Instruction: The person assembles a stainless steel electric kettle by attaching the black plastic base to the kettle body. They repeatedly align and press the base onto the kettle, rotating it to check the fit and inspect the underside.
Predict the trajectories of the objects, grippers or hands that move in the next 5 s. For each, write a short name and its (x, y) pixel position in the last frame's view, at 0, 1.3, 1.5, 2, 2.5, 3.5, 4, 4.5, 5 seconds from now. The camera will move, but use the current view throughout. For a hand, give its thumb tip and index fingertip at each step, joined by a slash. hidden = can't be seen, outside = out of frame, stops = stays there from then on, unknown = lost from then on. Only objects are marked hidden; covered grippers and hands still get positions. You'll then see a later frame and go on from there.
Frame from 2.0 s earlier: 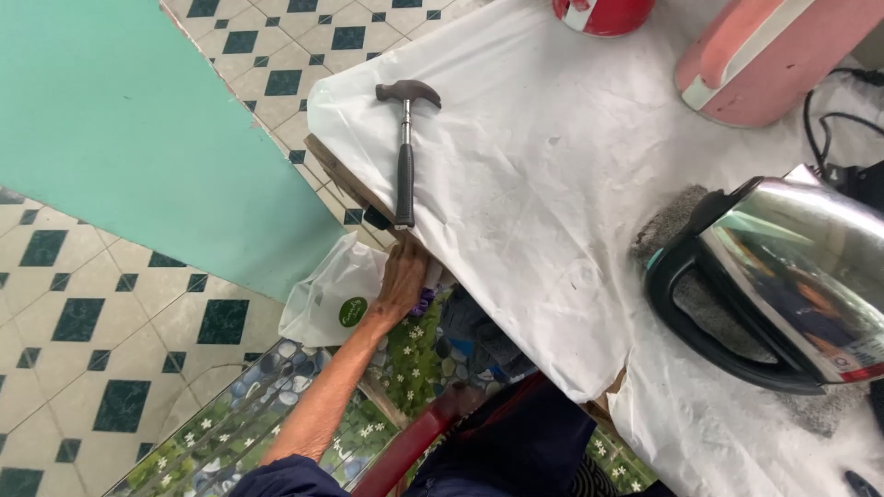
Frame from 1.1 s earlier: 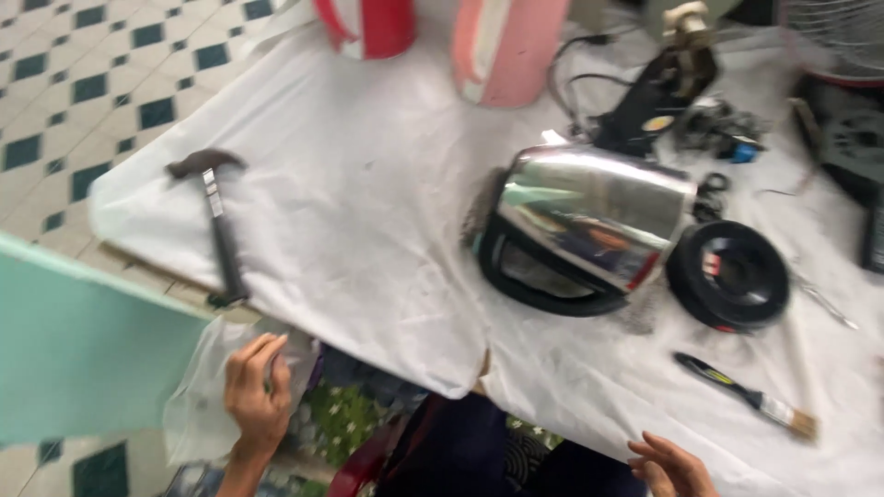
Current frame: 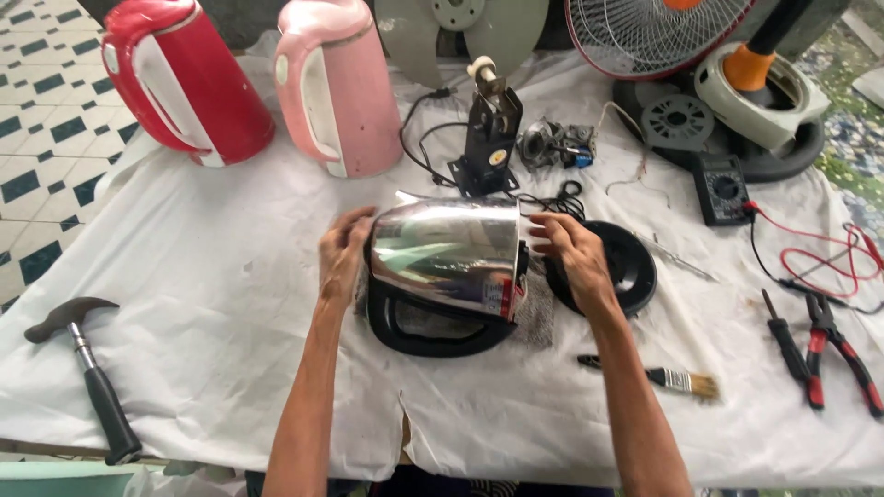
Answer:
stainless steel kettle body: (445, 268) (452, 273) (456, 272) (459, 272) (457, 274) (448, 269) (444, 266) (430, 259) (427, 252)
left hand: (369, 219)/(376, 209) (372, 201)/(381, 194) (372, 201)/(380, 193) (367, 200)/(373, 191) (363, 201)/(370, 191) (356, 179)/(363, 172) (386, 289)/(382, 203) (377, 253)/(372, 202) (369, 252)/(368, 207)
right hand: (549, 218)/(534, 212) (476, 151)/(501, 115) (474, 144)/(503, 113) (508, 175)/(512, 165) (534, 223)/(518, 215) (525, 220)/(509, 214) (529, 223)/(513, 216) (511, 233)/(504, 215) (548, 255)/(543, 228)

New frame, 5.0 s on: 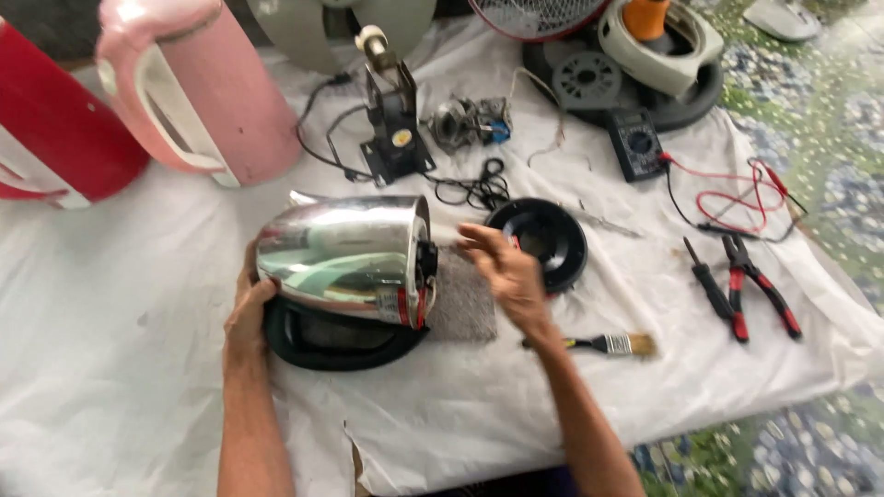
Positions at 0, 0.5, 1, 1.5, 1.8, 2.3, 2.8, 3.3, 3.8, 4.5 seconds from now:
stainless steel kettle body: (345, 268) (347, 268) (344, 268) (344, 256) (327, 254) (324, 254) (327, 262) hidden hidden hidden
round black plastic kettle base: (541, 243) (541, 243) (541, 243) (541, 243) (541, 243) (541, 243) (541, 243) (541, 243) (524, 239) (528, 236)
left hand: (275, 285)/(268, 230) (278, 274)/(263, 224) (250, 267)/(257, 235) unknown
right hand: (471, 251)/(462, 223) (442, 243)/(444, 215) (431, 238)/(427, 200) (446, 236)/(438, 211) (426, 250)/(422, 221) (415, 258)/(413, 231) (415, 272)/(411, 246) (527, 237)/(526, 213) (541, 287)/(539, 257) (541, 288)/(540, 250)

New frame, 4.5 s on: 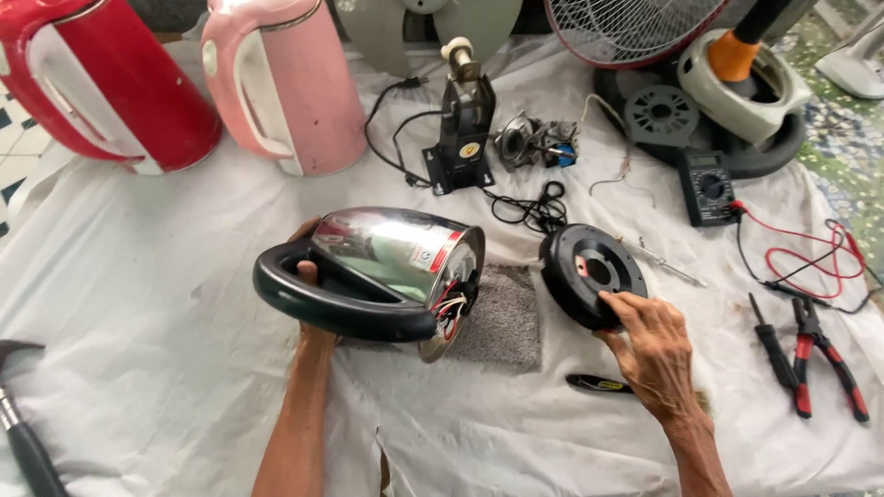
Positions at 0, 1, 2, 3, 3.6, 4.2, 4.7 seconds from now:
round black plastic kettle base: (593, 276) (474, 273) (461, 280) (447, 280) (455, 272) (467, 296) (464, 295)
right hand: (599, 332)/(606, 294) (473, 342)/(483, 320) (445, 361)/(452, 310) (436, 358)/(439, 315) (435, 345)/(447, 306) (435, 377)/(479, 298) (430, 369)/(467, 299)

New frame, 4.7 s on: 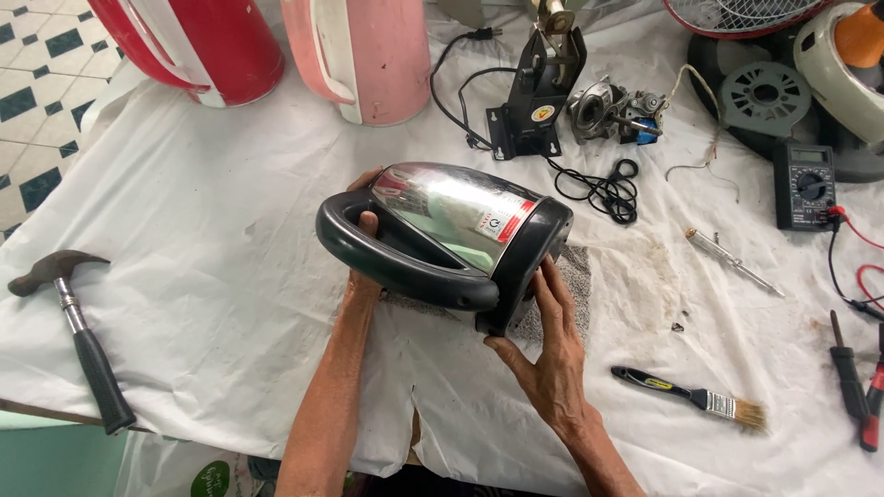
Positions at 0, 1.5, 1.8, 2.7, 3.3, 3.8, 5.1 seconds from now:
stainless steel kettle body: hidden (437, 233) (476, 251) (498, 253) stops
round black plastic kettle base: (528, 266) (538, 233) (570, 269) (598, 277) (594, 279) stops
right hand: (486, 337)/(537, 270) (486, 319)/(546, 229) (518, 340)/(584, 275) (549, 341)/(602, 283) (564, 342)/(605, 286) (563, 341)/(607, 284) (554, 347)/(600, 290)

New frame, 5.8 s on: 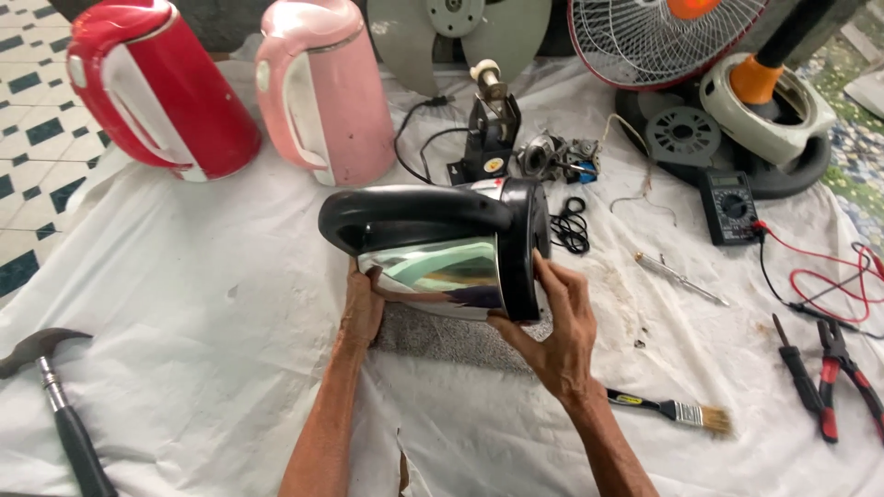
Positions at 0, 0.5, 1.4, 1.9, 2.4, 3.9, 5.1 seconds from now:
stainless steel kettle body: (431, 254) (455, 255) (452, 271) (444, 294) (442, 306) (460, 306) (444, 307)
round black plastic kettle base: (525, 248) (517, 201) (510, 209) (457, 215) (458, 232) (463, 223) (453, 228)
left hand: (360, 262)/(354, 231) (413, 296)/(409, 252) (322, 260)/(357, 234) (390, 213)/(417, 194) (366, 265)/(397, 198) (446, 293)/(411, 223) (407, 303)/(368, 224)
right hand: (491, 318)/(540, 256) (495, 281)/(514, 208) (513, 277)/(509, 212) (528, 277)/(500, 229) (519, 296)/(496, 239) (517, 281)/(487, 240) (493, 300)/(478, 243)

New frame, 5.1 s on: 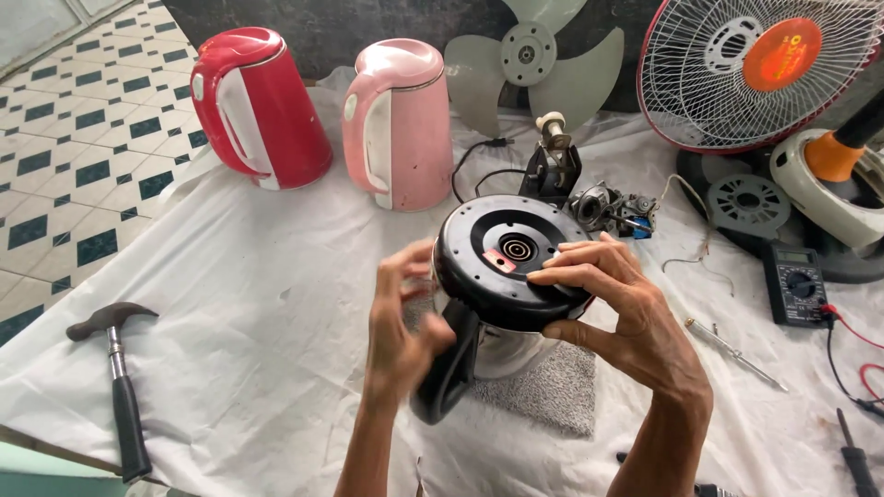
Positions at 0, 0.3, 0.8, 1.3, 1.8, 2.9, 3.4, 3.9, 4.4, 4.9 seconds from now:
stainless steel kettle body: (495, 334) (500, 337) (522, 335) (515, 329) (493, 321) (501, 327) (496, 325) (497, 325) (499, 332) (497, 337)
round black plastic kettle base: (514, 258) (530, 264) (561, 273) (538, 257) (503, 247) (559, 270) (562, 260) (564, 253) (558, 262) (554, 272)
left hand: (461, 324)/(432, 244) (484, 318)/(453, 244) (503, 299)/(505, 238) (463, 281)/(468, 228) (422, 262)/(435, 219) (475, 290)/(460, 259) (464, 284)/(451, 255) (460, 286)/(449, 255) (467, 295)/(456, 259) (470, 294)/(459, 259)
right hand: (545, 334)/(537, 276) (565, 340)/(542, 272) (602, 296)/(564, 259) (634, 271)/(602, 243) (609, 275)/(581, 245) (581, 340)/(571, 276) (572, 341)/(561, 272) (575, 335)/(566, 270) (569, 339)/(557, 277) (558, 360)/(546, 287)

